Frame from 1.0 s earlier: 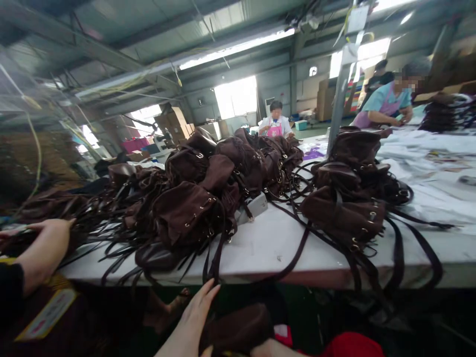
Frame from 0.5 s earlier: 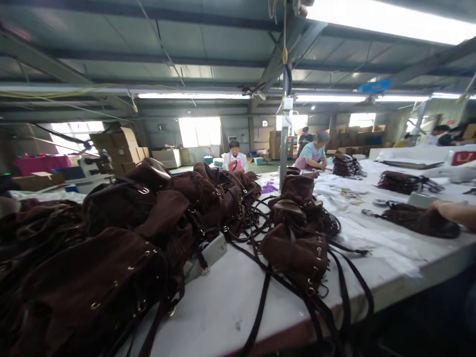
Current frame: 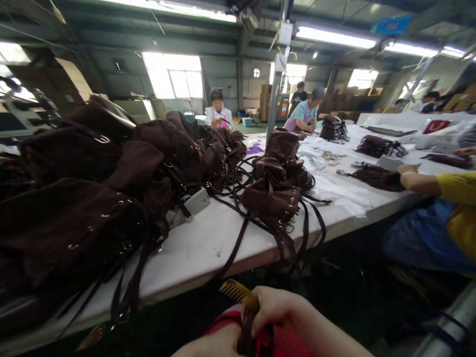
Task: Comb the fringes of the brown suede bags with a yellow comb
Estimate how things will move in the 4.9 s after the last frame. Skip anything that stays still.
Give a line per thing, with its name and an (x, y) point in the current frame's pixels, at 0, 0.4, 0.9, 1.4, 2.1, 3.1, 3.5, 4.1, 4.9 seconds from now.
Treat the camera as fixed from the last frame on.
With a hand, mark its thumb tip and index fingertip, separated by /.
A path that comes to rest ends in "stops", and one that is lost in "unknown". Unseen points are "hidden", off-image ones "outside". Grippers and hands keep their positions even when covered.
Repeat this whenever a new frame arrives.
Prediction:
brown suede fringed bag: (246, 337) outside outside outside outside outside outside outside outside
yellow wide-tooth comb: (238, 294) (249, 283) (226, 330) (242, 306) (230, 339) outside outside (236, 285) (230, 328)
left hand: outside/(263, 354) (222, 335)/outside (230, 353)/outside (234, 341)/outside (236, 352)/outside (192, 316)/(190, 332) (196, 315)/(194, 333) outside (238, 346)/outside
right hand: (251, 344)/(246, 331) (246, 294)/(242, 294) (230, 335)/(234, 346) (247, 312)/(253, 323) (236, 356)/(241, 355) outside/(212, 338) outside/(230, 348) (242, 325)/(234, 324) (241, 337)/(245, 342)

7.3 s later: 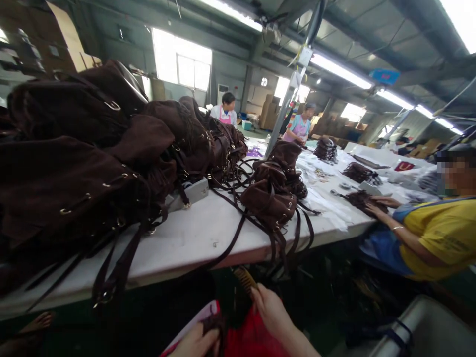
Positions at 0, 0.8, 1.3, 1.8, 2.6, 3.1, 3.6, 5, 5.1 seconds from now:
brown suede fringed bag: (213, 332) outside outside outside outside outside outside outside outside
yellow wide-tooth comb: (246, 281) (253, 283) (232, 291) (227, 264) outside (218, 303) (195, 324) (232, 293) (229, 290)
left hand: (224, 328)/(225, 350) (179, 304)/(193, 310) outside unknown
right hand: (255, 293)/(252, 306) (256, 298)/(254, 307) (219, 332)/(225, 300) (205, 310)/(205, 290) outside (206, 354)/(205, 331) outside/(195, 326) (239, 320)/(230, 310) (237, 320)/(230, 313)

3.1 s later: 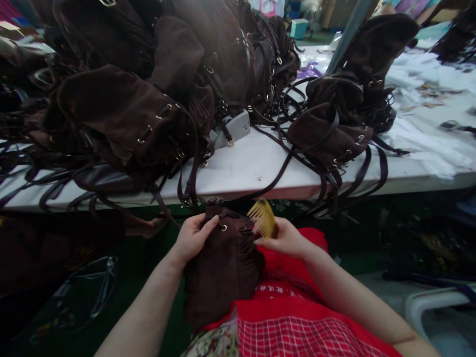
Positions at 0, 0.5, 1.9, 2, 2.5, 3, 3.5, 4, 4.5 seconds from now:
brown suede fringed bag: (221, 268) (225, 267) (244, 269) (246, 271) (237, 256) (238, 261) (238, 263) (237, 262) (238, 268)
yellow wide-tooth comb: (263, 219) (245, 228) (274, 215) (272, 213) (272, 229) (278, 226) (268, 206) (261, 207) (262, 229)
left hand: (219, 220)/(221, 225) (224, 217)/(223, 228) (278, 239)/(280, 246) (282, 246)/(283, 252) (260, 218)/(265, 223) unknown
right hand: (255, 247)/(253, 234) (247, 258)/(245, 229) (281, 234)/(273, 227) (279, 234)/(273, 228) (274, 250)/(269, 221) (275, 240)/(275, 241) (276, 212)/(275, 212) (267, 220)/(268, 216) (275, 236)/(273, 236)

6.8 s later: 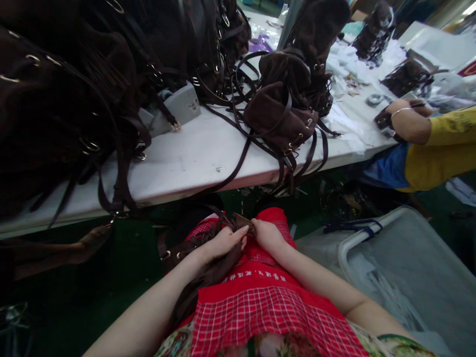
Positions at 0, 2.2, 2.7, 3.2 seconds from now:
yellow wide-tooth comb: (243, 221) (246, 224) (246, 231) (271, 213)
left hand: (249, 225)/(245, 246) (252, 240)/(249, 252) unknown
right hand: (252, 226)/(253, 229) (258, 228)/(260, 230) (259, 235)/(259, 238) (276, 220)/(278, 227)

